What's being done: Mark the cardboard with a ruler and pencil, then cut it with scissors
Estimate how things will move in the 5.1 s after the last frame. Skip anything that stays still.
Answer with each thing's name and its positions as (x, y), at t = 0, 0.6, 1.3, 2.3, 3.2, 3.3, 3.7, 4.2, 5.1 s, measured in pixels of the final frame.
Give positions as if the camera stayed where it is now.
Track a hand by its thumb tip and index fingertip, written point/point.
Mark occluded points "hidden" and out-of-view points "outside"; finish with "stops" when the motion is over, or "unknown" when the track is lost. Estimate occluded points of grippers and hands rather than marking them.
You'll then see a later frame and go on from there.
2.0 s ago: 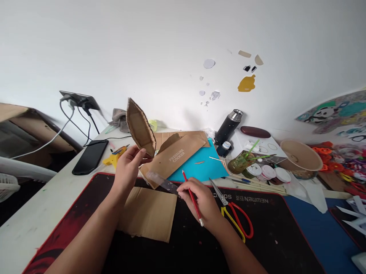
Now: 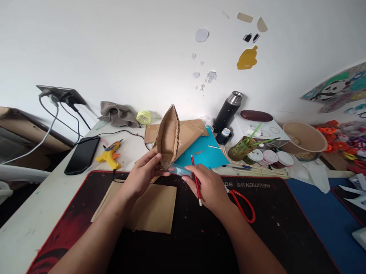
cardboard boat hull: (168, 137) (168, 137) (171, 138) (162, 131) (162, 133) (164, 136) (167, 140) (171, 143) (171, 144)
clear plastic ruler: (177, 170) (177, 171) (183, 164) (180, 165) (176, 168) (177, 167) (180, 163) (184, 161) (189, 157)
red pencil: (196, 180) (195, 182) (200, 177) (197, 179) (194, 182) (196, 182) (199, 181) (202, 179) (207, 176)
left hand: (164, 153)/(160, 161) (163, 154)/(161, 160) (164, 155)/(167, 153) (159, 150)/(161, 151) (158, 150)/(157, 155) (159, 150)/(158, 157) (159, 151)/(162, 157) (160, 152)/(164, 156) (162, 153)/(162, 159)
right hand: (184, 175)/(184, 169) (183, 177)/(183, 170) (190, 170)/(188, 165) (188, 172)/(185, 168) (186, 174)/(183, 171) (187, 173)/(184, 170) (190, 171)/(186, 166) (192, 169)/(189, 166) (196, 166)/(194, 163)

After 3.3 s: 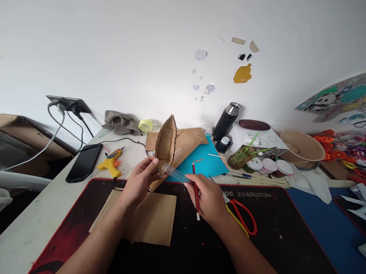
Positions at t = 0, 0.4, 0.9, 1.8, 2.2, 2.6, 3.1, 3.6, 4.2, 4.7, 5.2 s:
cardboard boat hull: (165, 145) (168, 149) (171, 152) (171, 152) (170, 147) (164, 140) (164, 139) (134, 141) (142, 150) (137, 148) (137, 148)
clear plastic ruler: (177, 175) (180, 171) (184, 170) (189, 165) (187, 167) (177, 176) (176, 176) (175, 177) (169, 185) stops
red pencil: (196, 191) (199, 190) (202, 188) (207, 185) (206, 186) (196, 190) (195, 191) (196, 192) (189, 196) stops
left hand: (160, 158)/(159, 165) (160, 159)/(163, 165) (161, 160)/(165, 164) (163, 162)/(163, 167) (163, 163)/(164, 165) (158, 160)/(161, 159) (157, 160)/(158, 159) (127, 152)/(126, 156) (131, 157)/(129, 157) (145, 218)/(152, 196) (172, 236)/(176, 226)
right hand: (187, 181)/(184, 178) (190, 179)/(186, 174) (192, 177)/(189, 174) (196, 174)/(194, 171) (194, 175)/(192, 172) (188, 181)/(184, 178) (186, 182)/(183, 180) (186, 183)/(183, 180) (181, 189)/(177, 186) stops

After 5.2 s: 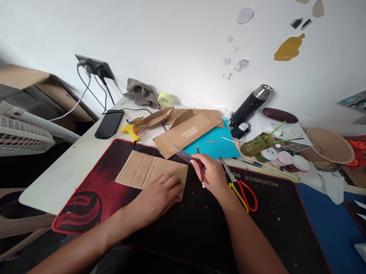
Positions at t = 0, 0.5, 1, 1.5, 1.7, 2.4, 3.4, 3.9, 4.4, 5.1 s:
cardboard boat hull: (156, 119) (156, 119) (156, 119) (156, 119) (156, 119) (156, 119) (156, 119) (157, 118) (155, 118) (166, 167)
clear plastic ruler: (184, 155) (182, 156) (186, 155) (185, 155) (184, 156) (183, 157) (182, 157) (182, 157) (180, 157) (193, 145)
red pencil: (201, 167) (200, 166) (201, 165) (200, 165) (200, 165) (199, 166) (197, 167) (197, 167) (196, 168) (209, 161)
left hand: (180, 196)/(184, 190) (180, 198)/(187, 178) (177, 207)/(183, 172) (166, 178)/(170, 158) (164, 179)/(167, 172) (165, 201)/(178, 197) (167, 198)/(179, 196) (148, 119)/(149, 115) (147, 114)/(147, 114) (159, 156)/(161, 158)
right hand: (193, 160)/(190, 158) (192, 161)/(189, 159) (193, 159)/(190, 157) (193, 160)/(189, 158) (192, 160)/(189, 158) (191, 161)/(188, 159) (190, 161)/(186, 160) (190, 161)/(186, 160) (189, 162)/(186, 160) (200, 153)/(197, 152)

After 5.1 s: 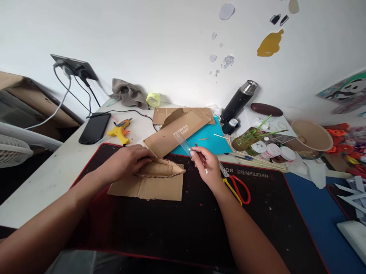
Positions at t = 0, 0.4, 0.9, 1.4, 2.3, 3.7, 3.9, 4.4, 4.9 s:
cardboard boat hull: (158, 168) (147, 160) (148, 169) stops
clear plastic ruler: (184, 144) (181, 146) (180, 149) (178, 151) (176, 154) (173, 157) stops
red pencil: (201, 158) (198, 159) (196, 160) (195, 161) (192, 163) stops
left hand: (150, 158)/(153, 160) (141, 152)/(142, 153) (142, 159)/(143, 161) stops
right hand: (191, 152)/(189, 150) (189, 153)/(187, 152) (187, 155)/(184, 154) (186, 156)/(184, 155) (184, 159)/(181, 158) stops

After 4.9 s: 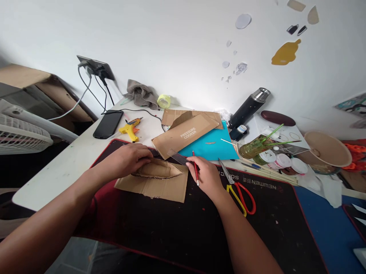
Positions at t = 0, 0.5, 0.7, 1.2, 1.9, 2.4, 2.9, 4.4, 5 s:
cardboard boat hull: (156, 169) (157, 169) (157, 169) (168, 132) (167, 126) stops
clear plastic ruler: (179, 158) (179, 158) (179, 158) (179, 158) (179, 159) (178, 158) (175, 161) (174, 172) (176, 169)
red pencil: (196, 167) (195, 168) (195, 168) (194, 167) (194, 168) (195, 168) (195, 170) (192, 176) (194, 171)
plain rectangular cardboard sheet: (154, 180) (154, 180) (154, 180) (154, 180) (154, 180) (153, 173) (151, 170) (150, 166) (150, 166)
left hand: (151, 159)/(152, 162) (152, 158)/(153, 161) (152, 158)/(152, 161) (160, 127)/(161, 127) (165, 173)/(167, 163) (158, 190)/(167, 176) (155, 186)/(166, 174) (171, 193)/(178, 181) (171, 195)/(178, 179)
right hand: (188, 162)/(185, 161) (188, 163)/(185, 161) (188, 163)/(185, 161) (187, 163)/(185, 162) (186, 165)/(185, 162) (187, 164)/(185, 162) (186, 164)/(183, 165) (183, 175)/(181, 165) (184, 169)/(183, 161)

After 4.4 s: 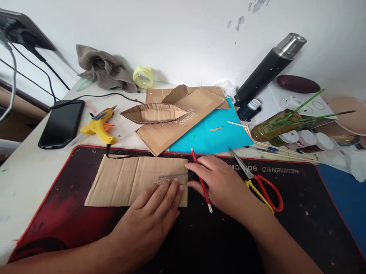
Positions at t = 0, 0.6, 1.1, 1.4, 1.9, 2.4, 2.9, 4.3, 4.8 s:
clear plastic ruler: (176, 178) (178, 174) (178, 173) (178, 172) (178, 173) (178, 173) (181, 170) stops
red pencil: (201, 180) (203, 173) (203, 172) (203, 174) (203, 174) (204, 174) (206, 173) (207, 176) (207, 176)
right hand: (189, 180)/(184, 167) (190, 172)/(185, 160) (190, 171)/(186, 161) (190, 171)/(187, 161) (191, 172)/(188, 160) (191, 172)/(188, 161) (194, 169)/(191, 160) (196, 169)/(192, 164) (197, 168)/(193, 164)

